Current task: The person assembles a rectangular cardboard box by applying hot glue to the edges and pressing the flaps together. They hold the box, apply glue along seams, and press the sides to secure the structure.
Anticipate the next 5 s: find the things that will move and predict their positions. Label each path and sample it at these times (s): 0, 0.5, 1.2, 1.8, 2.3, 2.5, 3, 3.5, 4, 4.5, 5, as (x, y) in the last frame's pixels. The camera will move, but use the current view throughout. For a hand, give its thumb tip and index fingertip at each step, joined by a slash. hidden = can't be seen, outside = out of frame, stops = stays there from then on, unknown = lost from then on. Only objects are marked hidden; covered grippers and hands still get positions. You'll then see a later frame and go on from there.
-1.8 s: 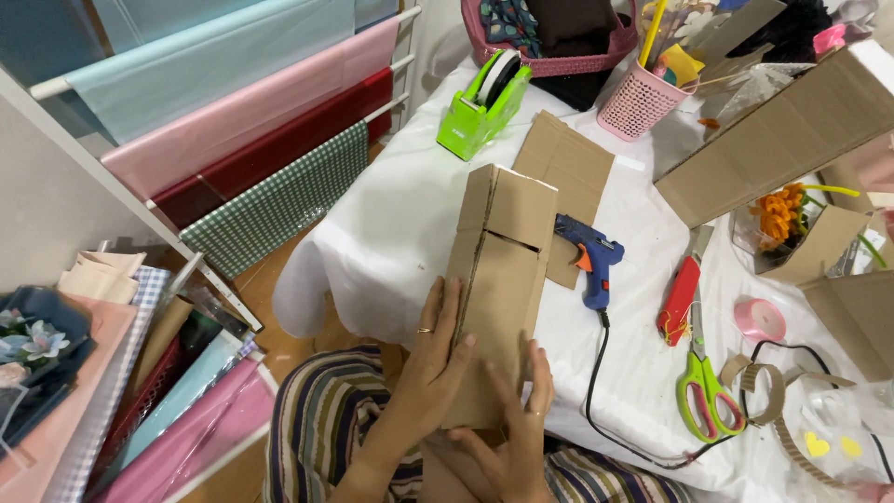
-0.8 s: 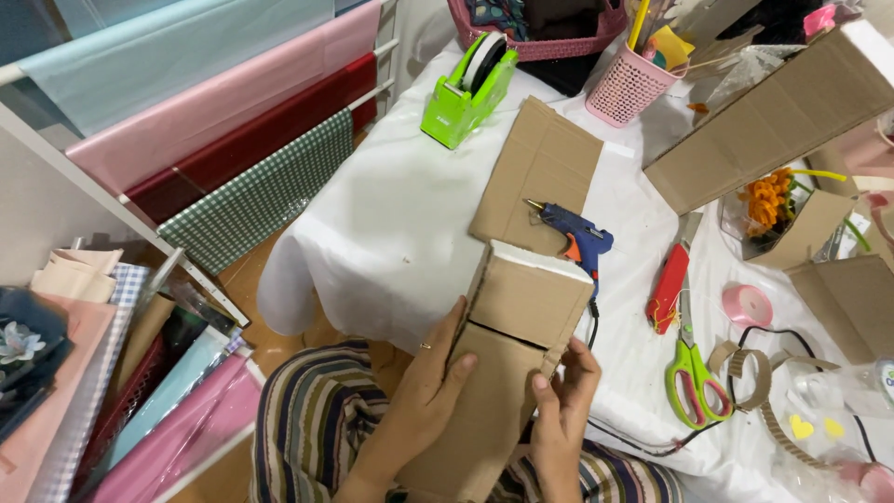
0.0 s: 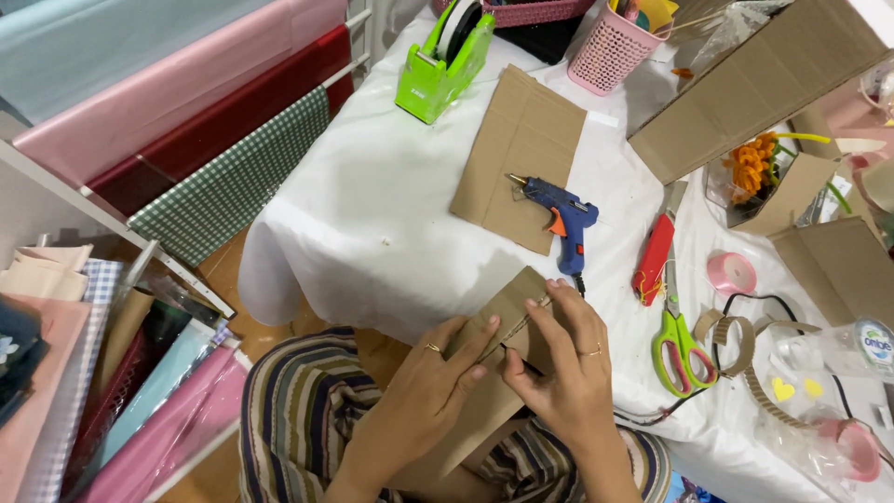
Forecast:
long cardboard box with a slit: (478, 374) (480, 374) (460, 349) (453, 273) (470, 283) (465, 278) (462, 277) (462, 281) stops
left hand: (480, 367)/(497, 316) (484, 370)/(500, 321) (485, 344)/(491, 279) (518, 315)/(546, 265) (403, 257)/(400, 211) (361, 274)/(353, 235) (366, 264)/(370, 285) (365, 271)/(379, 283) (362, 272)/(377, 280) (356, 259)/(351, 295) (354, 252)/(351, 291)
right hand: (510, 342)/(529, 304) (514, 343)/(531, 318) (556, 356)/(549, 325) (535, 312)/(537, 290) (531, 320)/(536, 304) (530, 319)/(537, 303) (535, 317)/(539, 302) (539, 323)/(537, 310) (535, 335)/(535, 313) stops

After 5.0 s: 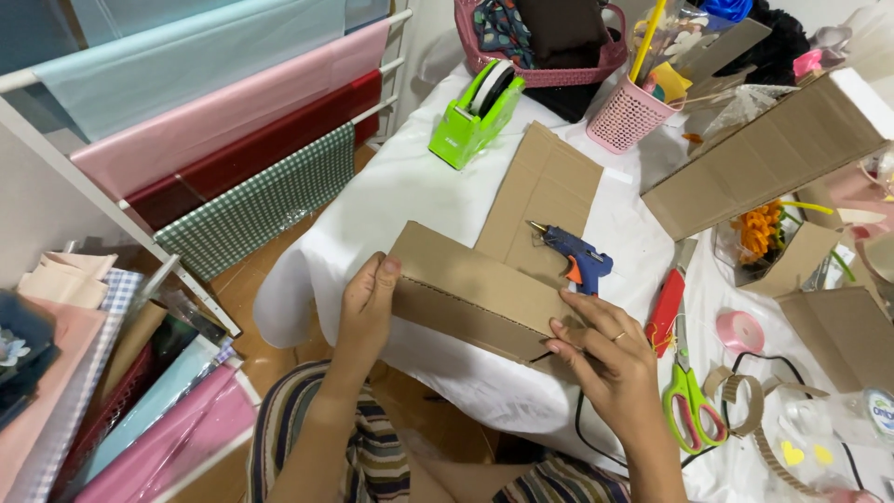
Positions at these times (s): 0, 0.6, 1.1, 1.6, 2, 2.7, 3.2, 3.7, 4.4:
long cardboard box with a slit: (483, 295) (481, 295) (481, 293) (482, 293) (481, 291) (481, 295) (436, 320) (270, 203) (225, 277)
green tape dispenser: (476, 116) (476, 116) (476, 116) (476, 116) (476, 116) (476, 116) (476, 116) (476, 116) (504, 108)
left hand: (392, 259)/(385, 295) (380, 268)/(379, 295) (397, 262)/(379, 293) (422, 262)/(366, 280) (396, 244)/(349, 280) (389, 262)/(384, 285) (330, 304)/(301, 326) (172, 305)/(183, 259) (140, 365)/(103, 347)
right hand: (549, 345)/(553, 327) (551, 344)/(554, 331) (549, 339)/(554, 332) (548, 340)/(552, 333) (548, 339)/(552, 332) (548, 344)/(553, 336) (654, 373)/(643, 353) (574, 297)/(569, 275) (491, 133)/(506, 123)

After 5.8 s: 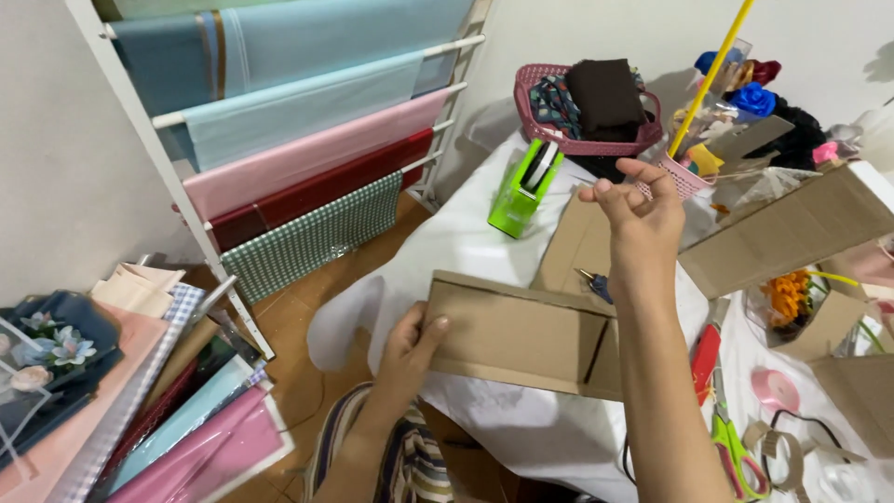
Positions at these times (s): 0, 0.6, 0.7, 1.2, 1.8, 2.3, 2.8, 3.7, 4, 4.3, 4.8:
long cardboard box with a slit: (538, 340) (634, 336) (640, 335) (645, 333) (647, 318) (639, 320) (629, 334) (627, 331) (617, 342) (597, 382) (581, 400)
strip of clear tape: (570, 179) (577, 310) (572, 317) (559, 330) (543, 309) (545, 306) (547, 302) (534, 302) (529, 307) (511, 286) (506, 297)
left hand: (446, 316)/(454, 320) (548, 323)/(558, 326) (550, 324)/(559, 330) (546, 318)/(546, 340) (543, 304)/(526, 338) (543, 299)/(528, 334) (545, 310)/(557, 320) (541, 296)/(549, 312) (537, 305)/(543, 319) (506, 303)/(514, 307) (503, 330)/(514, 333)
right hand: (601, 180)/(623, 168) (597, 356)/(617, 338) (589, 366)/(608, 348) (562, 388)/(581, 377) (533, 352)/(553, 355) (536, 352)/(556, 355) (533, 351)/(549, 356) (517, 371)/(537, 380) (515, 378)/(528, 384) (608, 314)/(613, 315) (537, 212)/(532, 229)

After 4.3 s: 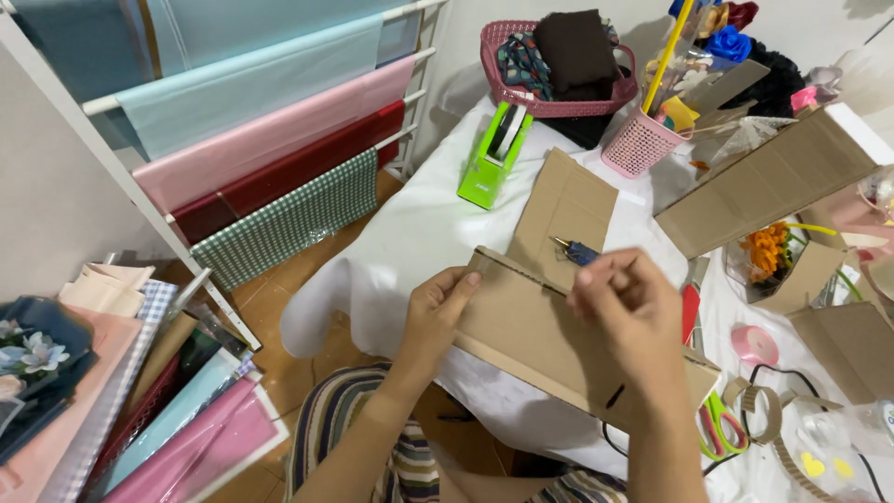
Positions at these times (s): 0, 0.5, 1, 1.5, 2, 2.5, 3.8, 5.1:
long cardboard box with a slit: (573, 342) (558, 362) (550, 371) (530, 444) (497, 470) (472, 461) (452, 476) (273, 480)
green tape dispenser: (494, 155) (494, 155) (499, 160) (502, 165) (502, 165) (493, 175) (463, 191) (463, 191)
strip of clear tape: (482, 251) (478, 263) (473, 276) (469, 288) (456, 337) (463, 323) (516, 338) (526, 339)
left hand: (477, 269)/(487, 273) (476, 297)/(489, 300) (465, 310)/(477, 329) (436, 384)/(446, 406) (423, 435)/(444, 435) (413, 452)/(427, 453) (396, 422)/(376, 440) (400, 290)/(331, 326)
right hand: (578, 273)/(584, 273) (509, 175)/(506, 194) (518, 157)/(519, 160) (501, 208)/(503, 210) (475, 234)/(463, 262) (511, 182)/(517, 196) (595, 247)/(592, 259) (656, 387)/(662, 390)

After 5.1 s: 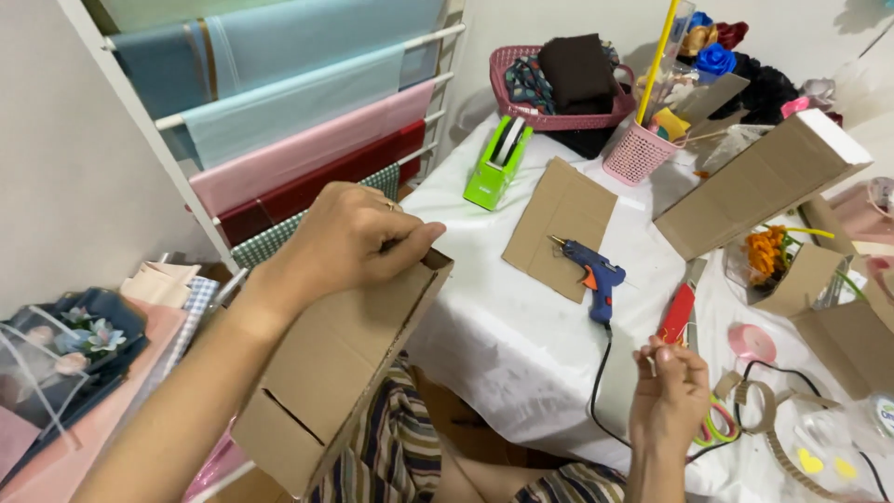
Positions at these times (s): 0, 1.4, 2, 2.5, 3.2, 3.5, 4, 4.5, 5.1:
long cardboard box with a slit: (339, 366) (306, 401) (353, 404) (432, 438) (478, 429) (517, 392) (519, 374) (499, 371) (516, 353)
strip of clear tape: (545, 310) (473, 368) (486, 343) (513, 372) (526, 400) (538, 405) (539, 392) (553, 404) (571, 396)
left hand: (440, 227)/(385, 256) (507, 313)/(443, 305) (502, 288)/(436, 302) (513, 324)/(457, 333) (502, 323)/(520, 319) (509, 320)/(505, 344) (556, 431)/(509, 315) (545, 398)/(533, 311) (543, 382)/(555, 293)
right hand: (664, 352)/(671, 354) (484, 383)/(444, 344) (507, 386)/(492, 357) (541, 395)/(527, 379) (555, 417)/(546, 418) (570, 418)/(565, 411) (559, 401)/(559, 398) (566, 418)/(568, 397) (604, 429)/(598, 398)

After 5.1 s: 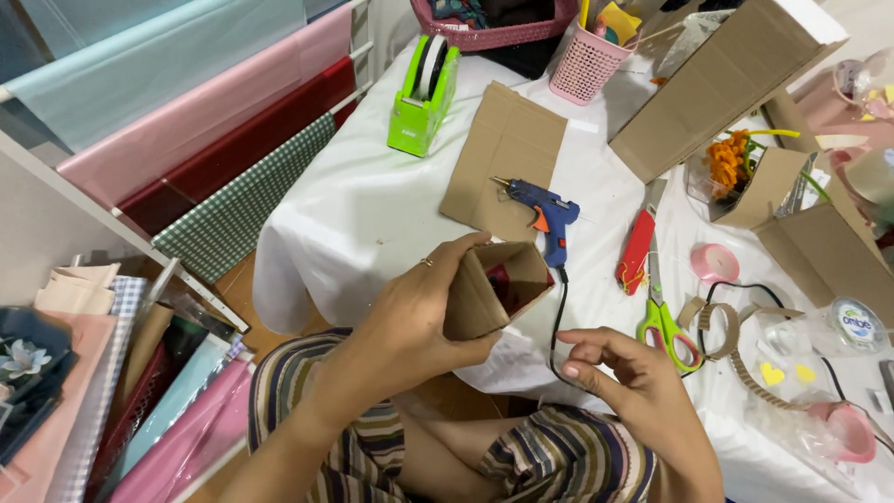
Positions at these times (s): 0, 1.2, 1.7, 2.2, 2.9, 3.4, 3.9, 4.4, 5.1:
long cardboard box with a slit: (454, 314) (466, 365) (466, 377) (468, 391) (456, 395) (467, 382) (445, 394) (432, 391) (422, 386)
strip of clear tape: (531, 342) (533, 356) (533, 364) (525, 363) (513, 371) (518, 376) (493, 352) (492, 334) (505, 340)
left hand: (488, 342)/(490, 240) (490, 381)/(500, 271) (488, 381)/(506, 287) (471, 365)/(500, 285) (443, 341)/(482, 279) (460, 310)/(480, 292) (463, 302)/(490, 289) (488, 349)/(461, 268) (474, 340)/(463, 262)
right hand: (566, 371)/(558, 340) (570, 363)/(572, 319) (566, 379)/(564, 317) (570, 382)/(562, 349) (554, 379)/(551, 372) (539, 384)/(541, 379) (508, 372)/(516, 367) (508, 352)/(517, 358) (537, 356)/(519, 335)

